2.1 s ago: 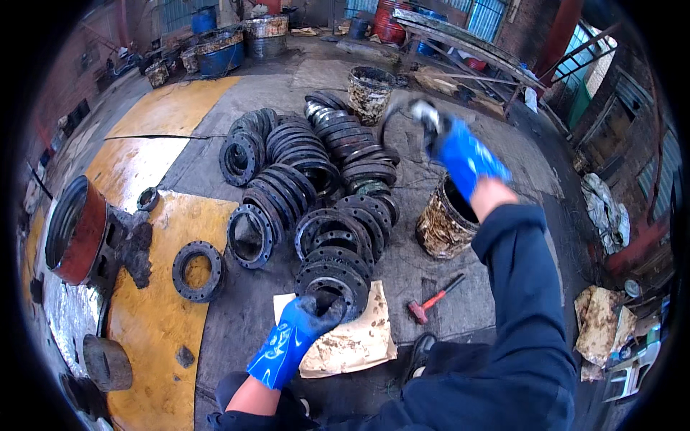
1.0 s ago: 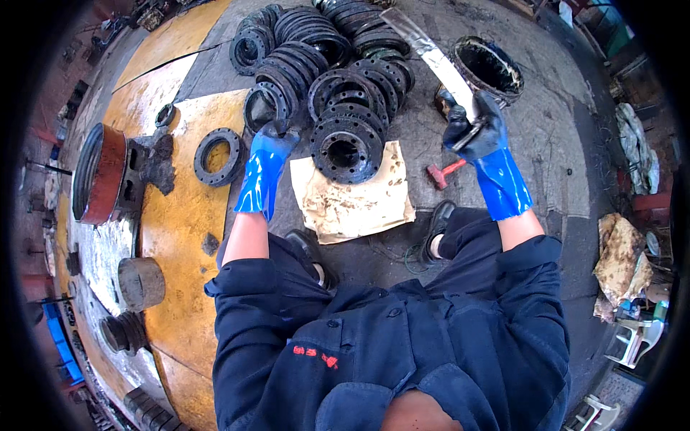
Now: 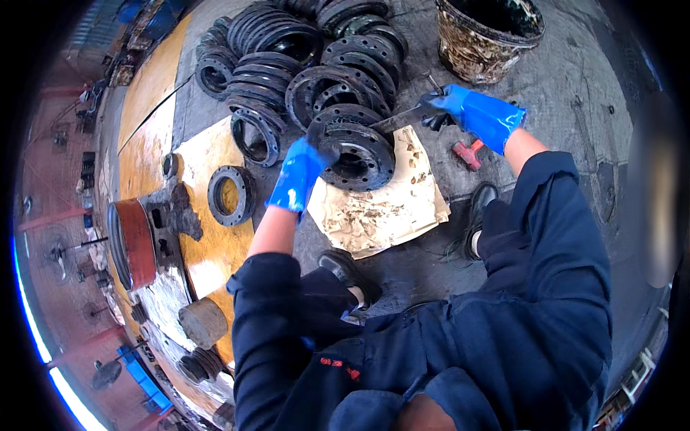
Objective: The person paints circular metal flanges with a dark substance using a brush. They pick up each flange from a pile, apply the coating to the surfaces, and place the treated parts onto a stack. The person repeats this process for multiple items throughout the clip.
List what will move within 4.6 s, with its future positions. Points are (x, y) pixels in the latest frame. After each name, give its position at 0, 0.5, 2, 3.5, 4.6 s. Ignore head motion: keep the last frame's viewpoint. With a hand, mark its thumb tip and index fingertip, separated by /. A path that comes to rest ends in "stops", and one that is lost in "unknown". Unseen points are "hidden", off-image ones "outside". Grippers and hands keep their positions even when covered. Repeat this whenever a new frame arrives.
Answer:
long flat metal scraper: (401, 116) (404, 126) (406, 201) (388, 197) (424, 123)
large dark flange with bolt holes: (357, 157) (361, 157) (354, 198) (349, 202) (372, 196)
small greasy metal ring: (350, 161) (356, 160) (351, 198) (347, 202) (330, 207)
left hand: (337, 146)/(332, 129) (348, 125)/(343, 112) (329, 180)/(326, 178) (328, 188)/(324, 183) (368, 151)/(371, 149)
right hand: (427, 101)/(426, 105) (416, 121)/(421, 116) (434, 185)/(429, 193) (401, 188)/(403, 194) (474, 112)/(470, 115)

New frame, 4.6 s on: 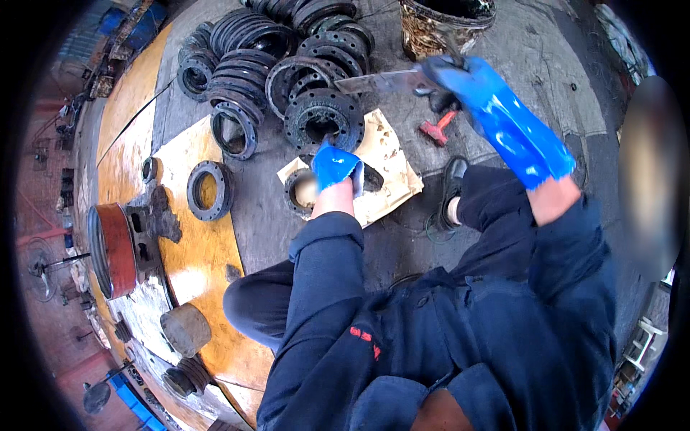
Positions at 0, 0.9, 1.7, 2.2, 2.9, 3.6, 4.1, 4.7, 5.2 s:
long flat metal scraper: (388, 81) (368, 178) (362, 208) (343, 184) (362, 187) (364, 188) (360, 204) (349, 189) (333, 193)
large dark flange with bolt holes: (347, 176) (343, 143) stops
small greasy metal ring: (307, 192) (307, 192) (308, 190) (292, 188) (327, 206) (323, 202) (319, 216) stops
left hand: (341, 131)/(344, 131) (295, 191)/(291, 189) (334, 204)/(324, 192) (302, 202)/(300, 193) (333, 227)/(333, 217) (323, 197)/(302, 194) (310, 222)/(303, 214) (317, 227)/(303, 215) (309, 228)/(295, 218)
right hand: (428, 64)/(427, 73) (378, 166)/(387, 171) (387, 200)/(383, 205) (359, 175)/(361, 182) (377, 180)/(379, 184) (381, 180)/(376, 182) (381, 186)/(375, 188) (372, 178)/(366, 176) (347, 191)/(348, 190)

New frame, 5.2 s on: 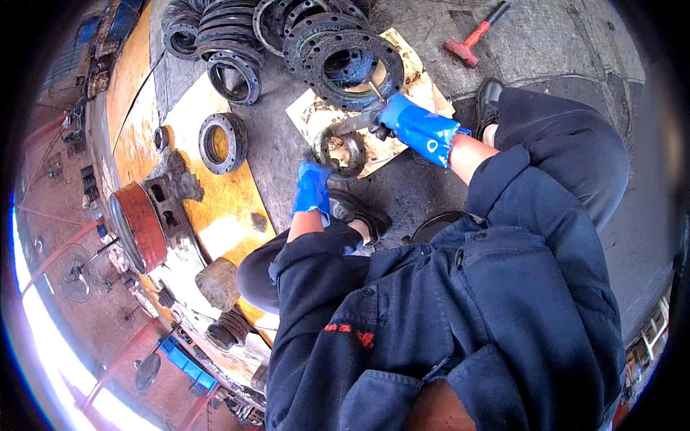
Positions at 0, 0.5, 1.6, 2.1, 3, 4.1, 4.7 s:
long flat metal scraper: (354, 124) (362, 134) (379, 155) (369, 150) (370, 155) (379, 153) (371, 151)
left hand: (333, 162)/(318, 153) (316, 140)/(322, 143) (310, 135)/(323, 138) (316, 139)/(323, 141) (315, 139)/(321, 140) (319, 132)/(327, 137) (321, 133)/(326, 135)
right hand: (369, 120)/(370, 118) (371, 146)/(358, 136) (396, 151)/(392, 146) (395, 137)/(393, 135) (382, 147)/(383, 138) (397, 146)/(398, 146) (391, 138)/(390, 141)

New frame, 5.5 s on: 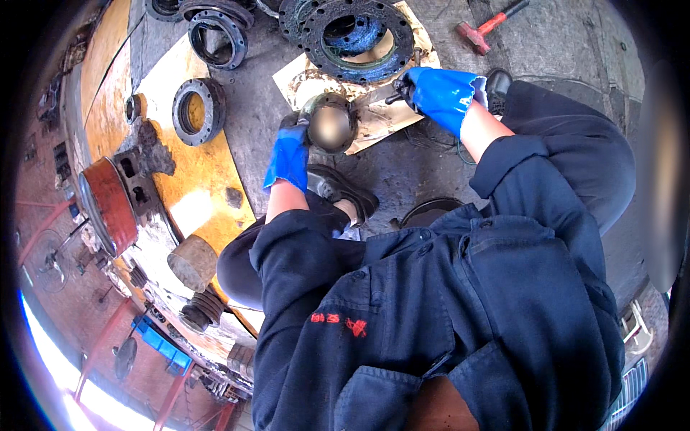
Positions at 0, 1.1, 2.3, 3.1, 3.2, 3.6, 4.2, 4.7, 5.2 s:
long flat metal scraper: (377, 96) (349, 82) outside outside outside (387, 24) (384, 9) hidden outside
small greasy metal ring: (330, 123) (341, 116) (340, 116) (344, 103) (353, 99) (324, 103) (138, 99) (134, 87) (134, 87)
left hand: (306, 112)/(308, 109) (292, 115)/(304, 118) (320, 108)/(327, 107) (357, 115)/(352, 110) (361, 117)/(355, 112) (288, 113)/(284, 98) (162, 154)/(158, 145) (258, 83)/(258, 93) (336, 55)/(332, 51)
right hand: (404, 81)/(401, 85) (375, 78)/(372, 76) outside outside (474, 18)/outside (435, 38)/(409, 18) (437, 15)/(421, 4) unknown

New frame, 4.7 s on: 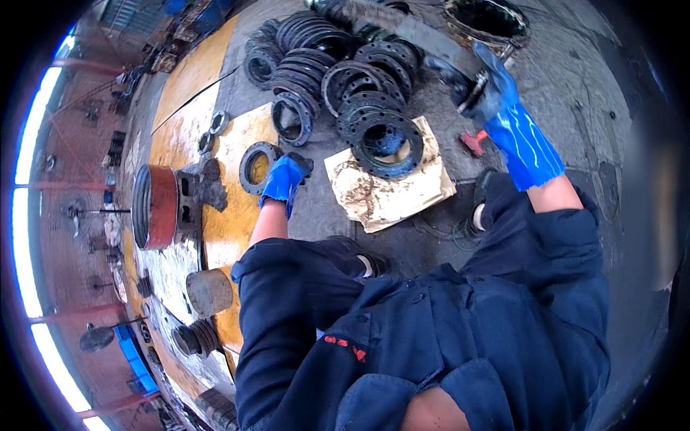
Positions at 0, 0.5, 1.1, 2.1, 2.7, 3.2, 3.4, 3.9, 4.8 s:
long flat metal scraper: (420, 38) (430, 84) (448, 155) (433, 146) (391, 137) (430, 131) (410, 128) (412, 124) (373, 119)
left hand: (315, 158)/(312, 166) (368, 152)/(367, 149) (321, 137)/(316, 132) (309, 152)/(302, 145) (313, 148)/(304, 139) (305, 140)/(297, 130) (303, 140)/(295, 132) (300, 139)/(292, 131) (282, 144)/(274, 139)
right hand: (484, 43)/(458, 47) (464, 79)/(456, 81) (466, 170)/(462, 168) (455, 165)/(453, 163) (408, 143)/(405, 140) (453, 145)/(452, 140) (432, 135)/(432, 133) (434, 129)/(432, 126) (387, 106)/(386, 105)

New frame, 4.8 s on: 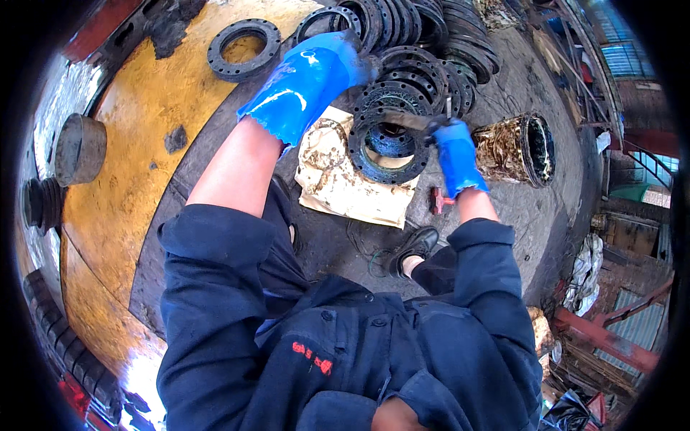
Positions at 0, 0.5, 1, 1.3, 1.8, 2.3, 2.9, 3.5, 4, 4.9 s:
long flat metal scraper: (410, 121) (375, 134) (385, 125) (394, 133) (547, 180) (536, 166) (441, 163) (409, 186) (375, 182) (395, 192)
left hand: (380, 78)/(364, 56) (376, 71)/(359, 50) (381, 72)/(364, 55) (383, 82)/(368, 63) (352, 85)/(356, 65) (362, 83)/(358, 62) (380, 86)/(371, 64) (376, 89)/(367, 64) (363, 89)/(354, 63) (368, 92)/(363, 70)
right hand: (433, 127)/(431, 124) (399, 131)/(402, 128) (405, 119)/(409, 115) (432, 134)/(427, 131) (552, 181)/(553, 183) (534, 182)/(535, 177) (463, 168)/(459, 163) (430, 194)/(427, 189) (387, 190)/(386, 187) (410, 203)/(408, 198)

